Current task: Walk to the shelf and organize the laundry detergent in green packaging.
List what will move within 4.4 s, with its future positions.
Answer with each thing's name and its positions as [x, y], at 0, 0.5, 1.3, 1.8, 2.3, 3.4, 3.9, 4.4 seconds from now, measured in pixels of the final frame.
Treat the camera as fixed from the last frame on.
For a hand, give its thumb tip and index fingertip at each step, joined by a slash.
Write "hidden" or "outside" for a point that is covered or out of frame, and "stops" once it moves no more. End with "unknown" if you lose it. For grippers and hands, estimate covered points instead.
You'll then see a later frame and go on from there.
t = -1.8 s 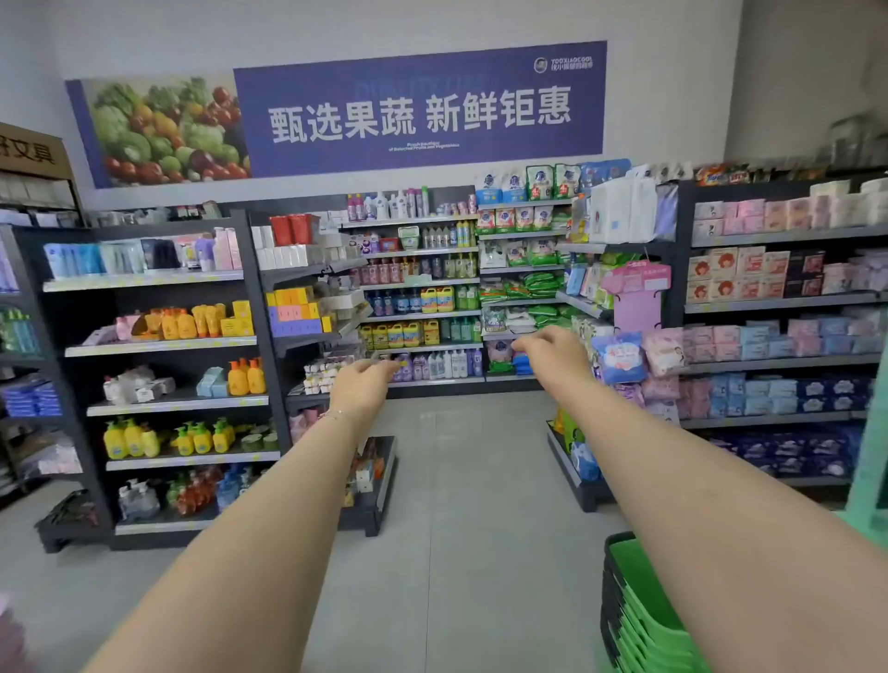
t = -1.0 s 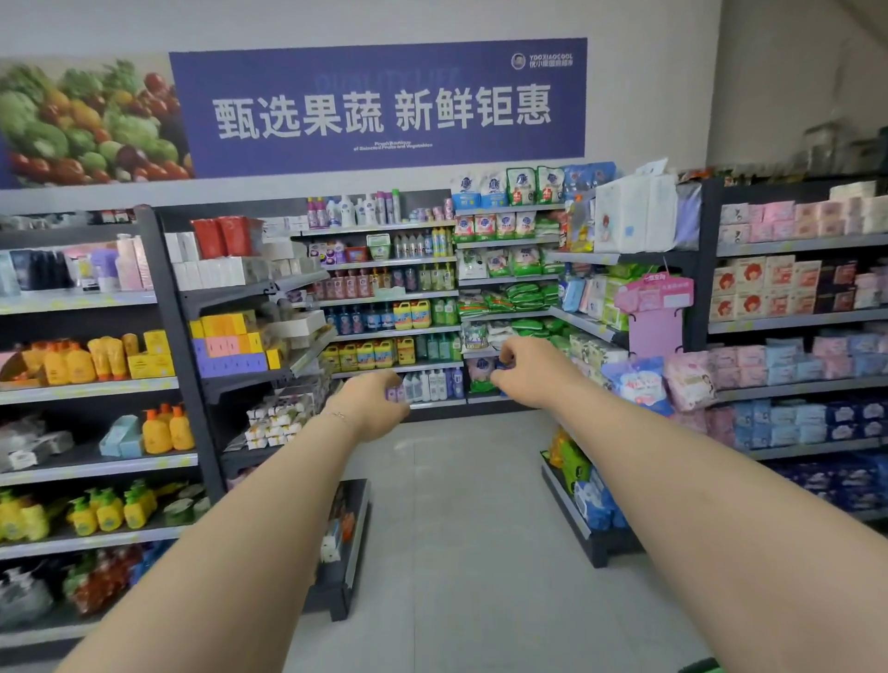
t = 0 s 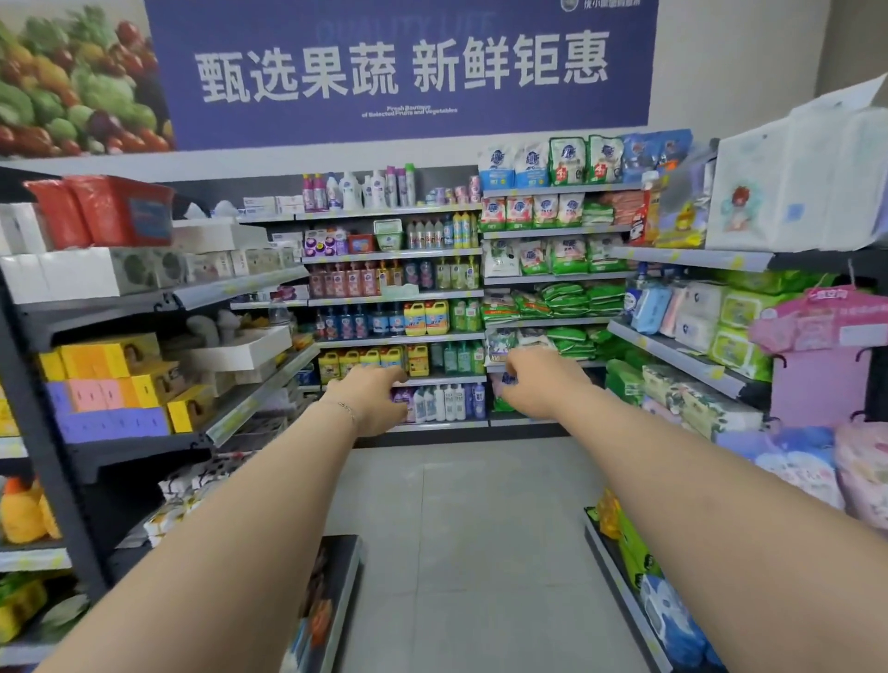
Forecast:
left hand: [406, 402]/[406, 374] [397, 338]/[401, 321] [448, 303]/[448, 293] [454, 297]/[454, 289] [461, 284]/[462, 278] [535, 272]/[537, 267] [563, 267]/[566, 261] [604, 267]/[611, 263]
right hand: [499, 380]/[514, 376] [448, 321]/[454, 317] [481, 295]/[485, 291] [484, 292]/[487, 289] [486, 278]/[490, 273] [555, 269]/[560, 265] [579, 265]/[584, 263] [620, 267]/[627, 263]

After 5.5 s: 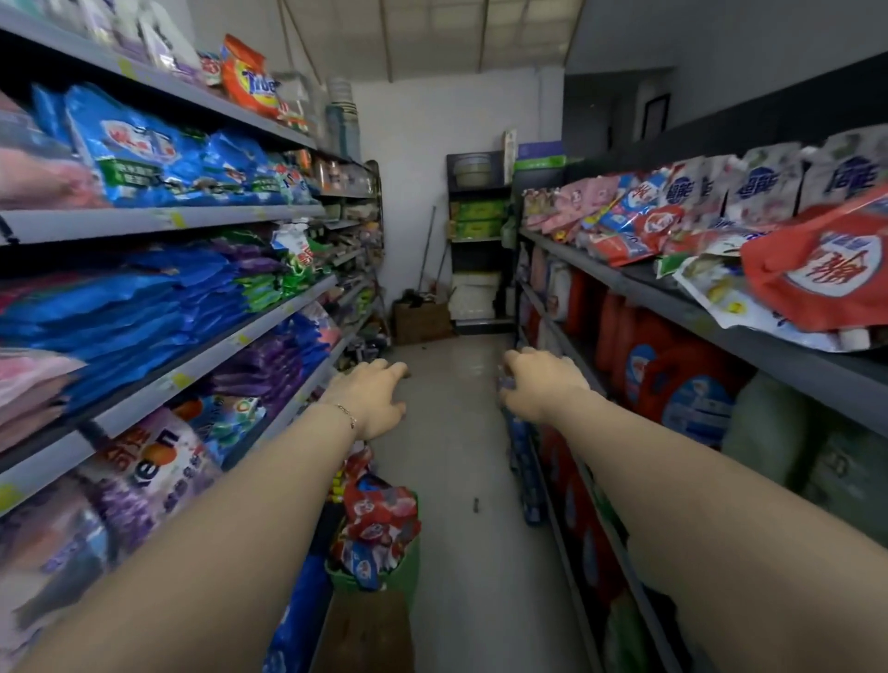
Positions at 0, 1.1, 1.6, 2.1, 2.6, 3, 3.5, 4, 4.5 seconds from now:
left hand: [406, 398]/[409, 366] [473, 304]/[475, 288] [485, 291]/[485, 278] [472, 285]/[472, 274] [449, 268]/[449, 259] [448, 268]/[448, 260] [455, 246]/[455, 239] [457, 243]/[457, 237] [468, 231]/[471, 224]
right hand: [502, 384]/[510, 368] [514, 297]/[519, 289] [516, 282]/[520, 277] [504, 276]/[507, 271] [480, 261]/[483, 256] [481, 257]/[483, 254] [485, 239]/[489, 236] [480, 238]/[483, 236] [479, 229]/[482, 227]

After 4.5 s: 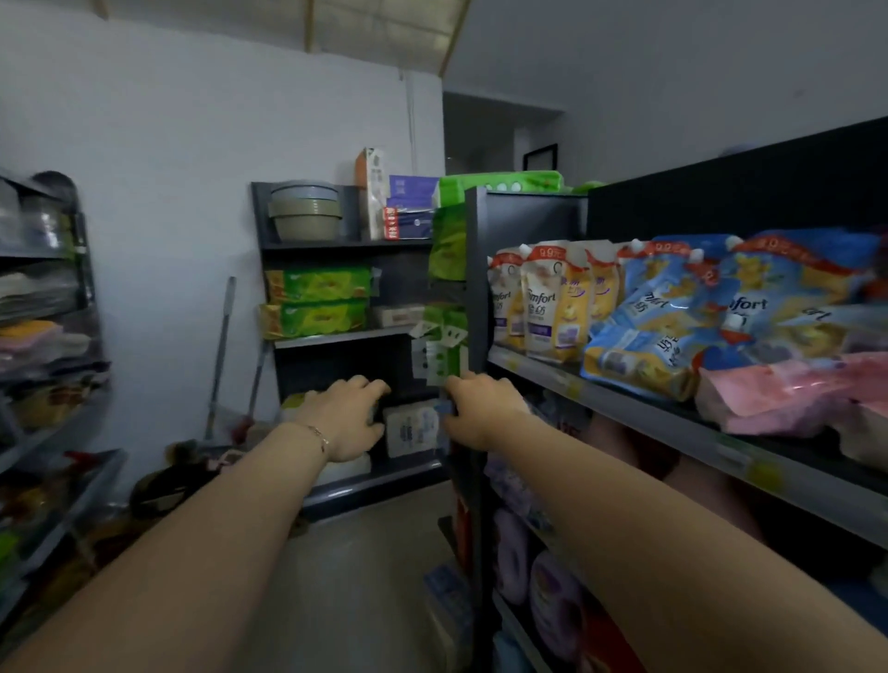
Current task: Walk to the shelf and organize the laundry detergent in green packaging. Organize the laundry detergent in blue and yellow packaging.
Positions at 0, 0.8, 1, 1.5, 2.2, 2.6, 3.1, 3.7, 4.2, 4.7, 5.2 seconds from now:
blue and yellow Comfort pouch: [641, 361] [641, 361] [641, 361] [641, 361] [641, 361] [640, 359] [679, 315] [674, 321] [684, 319] [724, 323] [729, 325]
blue and yellow Comfort pouch: [645, 303] [645, 303] [645, 303] [645, 303] [645, 303] [645, 303] [645, 303] [645, 303] [624, 314] [647, 312] [644, 311]
left hand: [387, 420]/[390, 381] [573, 350]/[577, 327] [608, 344]/[614, 321] [632, 334]/[637, 322] [636, 354]/[638, 324] [624, 351]/[627, 328] [650, 353]/[633, 312] [631, 339]/[636, 341] [633, 349]/[615, 309] [637, 349]/[607, 307] [638, 349]/[605, 304]
right hand: [443, 412]/[450, 394] [619, 327]/[628, 319] [644, 327]/[655, 322] [684, 337]/[700, 330] [715, 340]/[740, 342] [719, 336]/[736, 327] [723, 240]/[727, 223] [653, 280]/[638, 266] [613, 310]/[634, 285] [669, 301]/[717, 269] [690, 277]/[705, 266]

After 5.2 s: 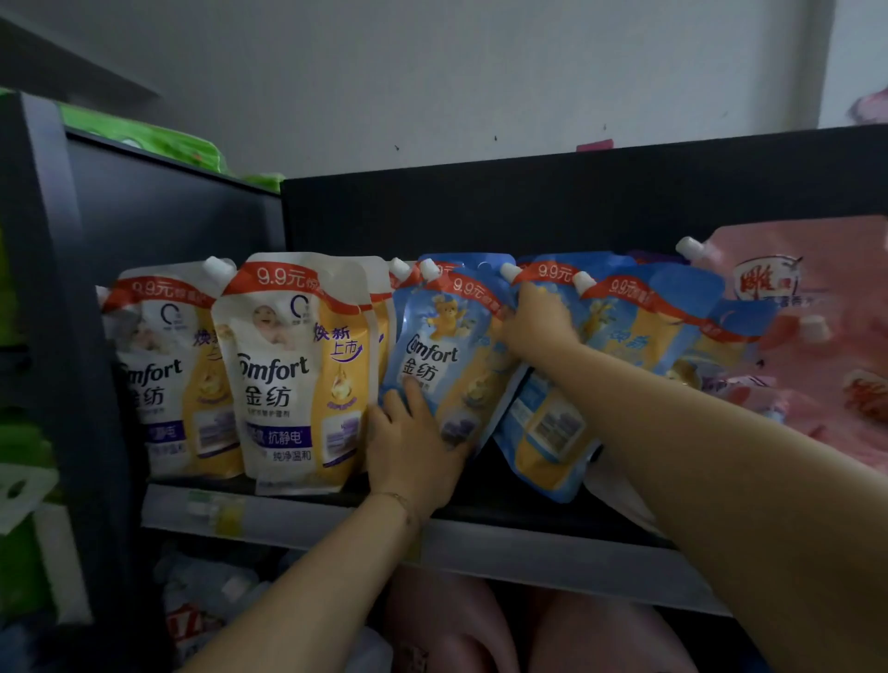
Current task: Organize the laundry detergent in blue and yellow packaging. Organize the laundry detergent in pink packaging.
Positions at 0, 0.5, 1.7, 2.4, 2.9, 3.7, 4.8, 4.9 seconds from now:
blue and yellow Comfort pouch: [597, 375] [578, 364] [562, 365] [562, 379] stops
blue and yellow Comfort pouch: [721, 350] [721, 350] [721, 350] [721, 350] [721, 350] [721, 350] [695, 339] [696, 339]
pink detergent pouch: [742, 409] [742, 409] [742, 409] [742, 409] [742, 409] [860, 456] [870, 396] [850, 393]
left hand: [472, 427]/[403, 361] [472, 436]/[398, 374] [571, 477]/[552, 438] [649, 454]/[631, 457] [651, 428]/[629, 460] [805, 511]/[737, 461] [701, 385]/[661, 402] [691, 389]/[657, 404]
right hand: [506, 310]/[511, 295] [459, 281]/[462, 251] [557, 381]/[578, 388] [687, 376]/[702, 378] [764, 352]/[775, 345] [830, 329]/[812, 333] [757, 431]/[833, 366] [746, 431]/[830, 367]

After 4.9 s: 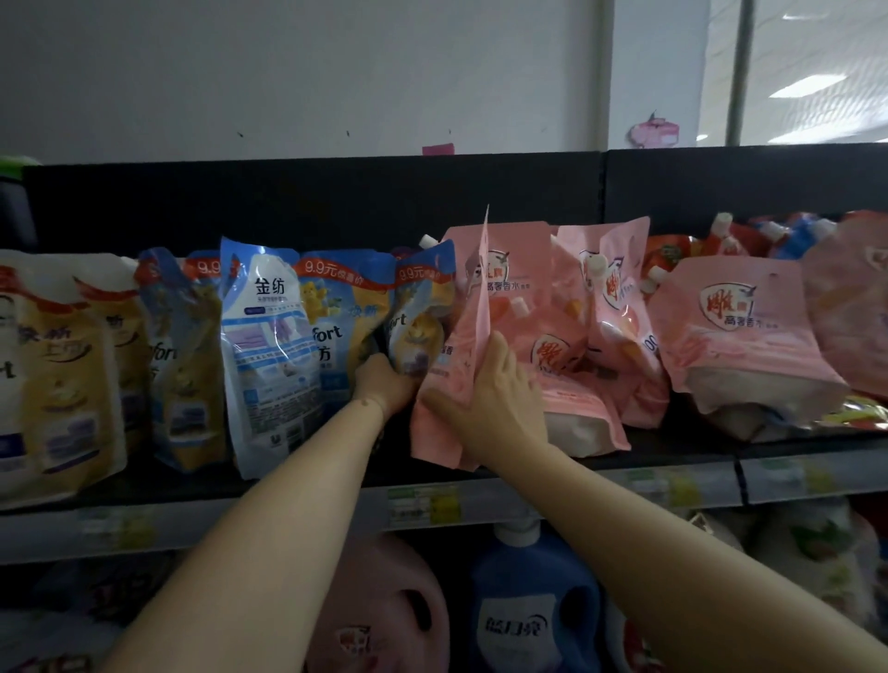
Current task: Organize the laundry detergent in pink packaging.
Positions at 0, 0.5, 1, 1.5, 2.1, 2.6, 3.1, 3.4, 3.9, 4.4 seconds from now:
blue and yellow Comfort pouch: [420, 319] [390, 358] [371, 361] [345, 361] [355, 353] stops
pink detergent pouch: [458, 350] [442, 351] [421, 346] [401, 342] [413, 327] [422, 330] stops
pink detergent pouch: [562, 382] [562, 382] [562, 382] [562, 382] [562, 382] [545, 372] [546, 376] [527, 330] [522, 333] [508, 334]
left hand: [422, 360]/[405, 375] [358, 416]/[345, 369] [391, 424]/[344, 378] [371, 433]/[322, 397] [461, 389]/[450, 374] [514, 359]/[489, 349] [497, 335]/[499, 336] [481, 293]/[484, 302] [515, 295]/[482, 289] [468, 238]/[455, 264]
right hand: [423, 386]/[487, 333] [406, 389]/[470, 328] [395, 402]/[435, 315] [375, 404]/[409, 320] [474, 354]/[483, 365] [553, 419]/[536, 393] [558, 431]/[535, 394] [515, 433]/[517, 353] [467, 418]/[527, 360] [483, 444]/[520, 350]

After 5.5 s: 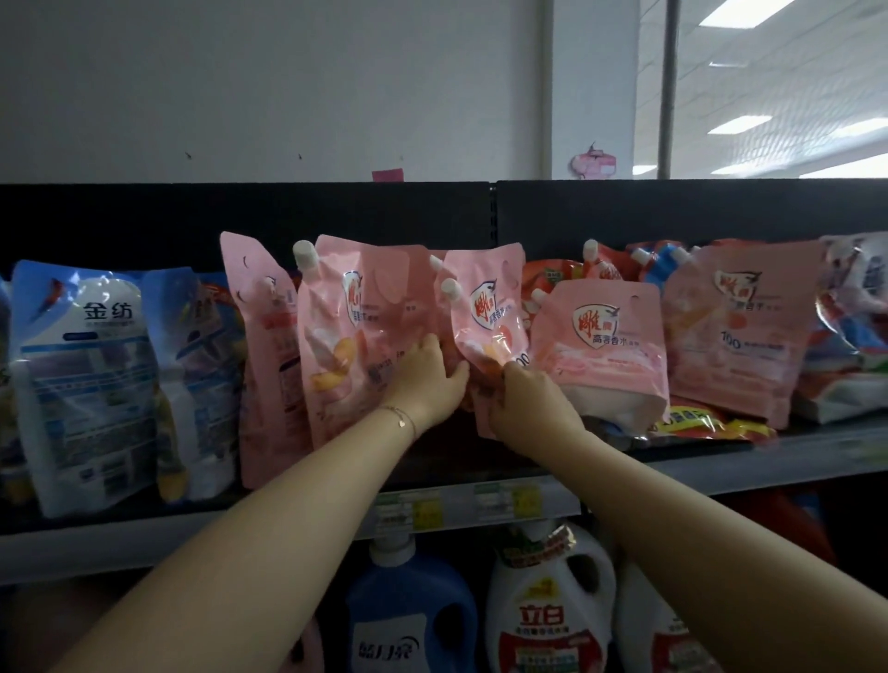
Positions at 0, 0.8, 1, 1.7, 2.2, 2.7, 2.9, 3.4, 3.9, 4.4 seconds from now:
pink detergent pouch: [488, 333] [431, 344] [437, 344] [442, 323] stops
pink detergent pouch: [601, 351] [601, 351] [601, 351] [601, 351] [597, 354] [567, 331] [525, 290] [494, 365] [508, 363] [508, 373]
left hand: [466, 358]/[442, 356] [379, 293]/[365, 273] [396, 293]/[386, 258] [502, 346]/[501, 339] [554, 346]/[535, 360] [539, 333]/[522, 344] [513, 314]/[484, 314] [501, 385]/[441, 342] [544, 402]/[539, 384] [689, 424]/[665, 396]
right hand: [496, 390]/[501, 385] [426, 440]/[458, 372] [438, 437]/[460, 383] [555, 347]/[554, 347] [622, 350]/[640, 349] [588, 343]/[608, 315] [554, 319]/[583, 266] [540, 378]/[520, 341] [573, 390]/[572, 378] [676, 412]/[675, 402]

